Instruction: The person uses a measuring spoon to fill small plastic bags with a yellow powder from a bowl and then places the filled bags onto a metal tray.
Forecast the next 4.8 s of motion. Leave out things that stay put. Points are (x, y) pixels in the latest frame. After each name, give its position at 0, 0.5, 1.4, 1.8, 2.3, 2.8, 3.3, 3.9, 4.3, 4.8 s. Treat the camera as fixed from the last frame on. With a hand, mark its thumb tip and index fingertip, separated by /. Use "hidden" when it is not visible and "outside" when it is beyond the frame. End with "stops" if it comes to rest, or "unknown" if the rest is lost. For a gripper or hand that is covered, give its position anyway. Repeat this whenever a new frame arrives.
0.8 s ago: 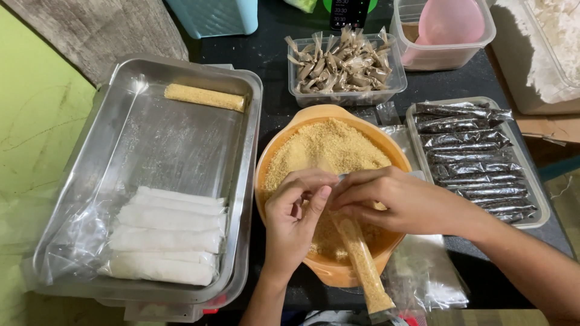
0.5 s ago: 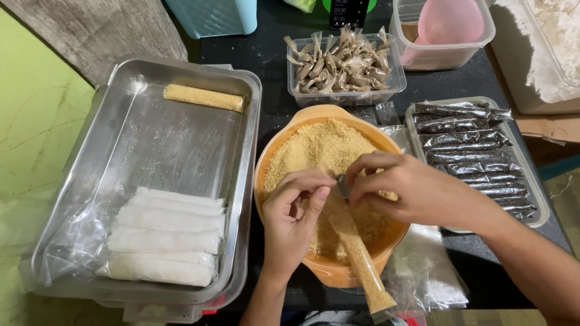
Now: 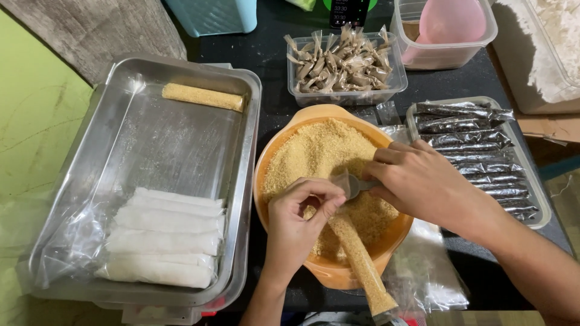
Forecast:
gray measuring spoon: (355, 186) (348, 154) (367, 163) (390, 154) (378, 162) (372, 169) (353, 177) (379, 149) (384, 157) (378, 160)
left hand: (343, 200)/(343, 197) (346, 200)/(345, 196) (354, 210)/(349, 206) (352, 208)/(350, 199) (350, 207)/(345, 200) (347, 202)/(340, 199) stops
right hand: (368, 192)/(369, 176) (386, 160)/(363, 147) (374, 169)/(366, 157) (391, 166)/(390, 147) (389, 170)/(385, 156) (389, 171)/(384, 162) (376, 183)/(353, 165) (387, 160)/(379, 142) (394, 165)/(391, 146) (393, 162)/(394, 151)

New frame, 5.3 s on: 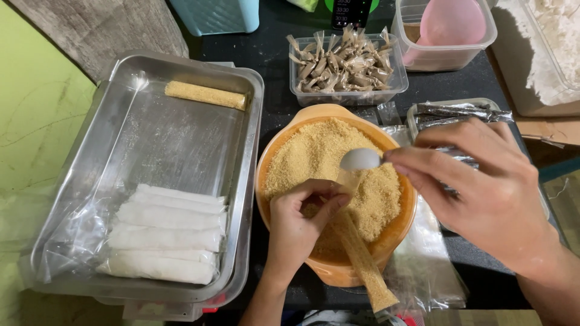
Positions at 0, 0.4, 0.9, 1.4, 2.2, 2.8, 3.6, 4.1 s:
gray measuring spoon: (375, 160) (360, 184) (375, 184) stops
narrow plastic bag of yellow powder: (356, 248) (355, 248) (355, 247) (362, 231) (345, 184) (287, 131) (204, 93) (196, 104)
left hand: (347, 201)/(343, 192) (339, 194)/(336, 184) (343, 196)/(340, 180) (364, 216)/(355, 197) (360, 216)/(349, 206) (319, 186)/(289, 145) (294, 183)/(279, 152) (293, 182)/(292, 157)
right hand: (396, 164)/(395, 156) (371, 196)/(367, 183) (358, 191)/(336, 177) (372, 170)/(347, 158) (368, 168)/(337, 150) (314, 104)/(278, 82) (186, 74)/(150, 65) (211, 109)/(211, 109)

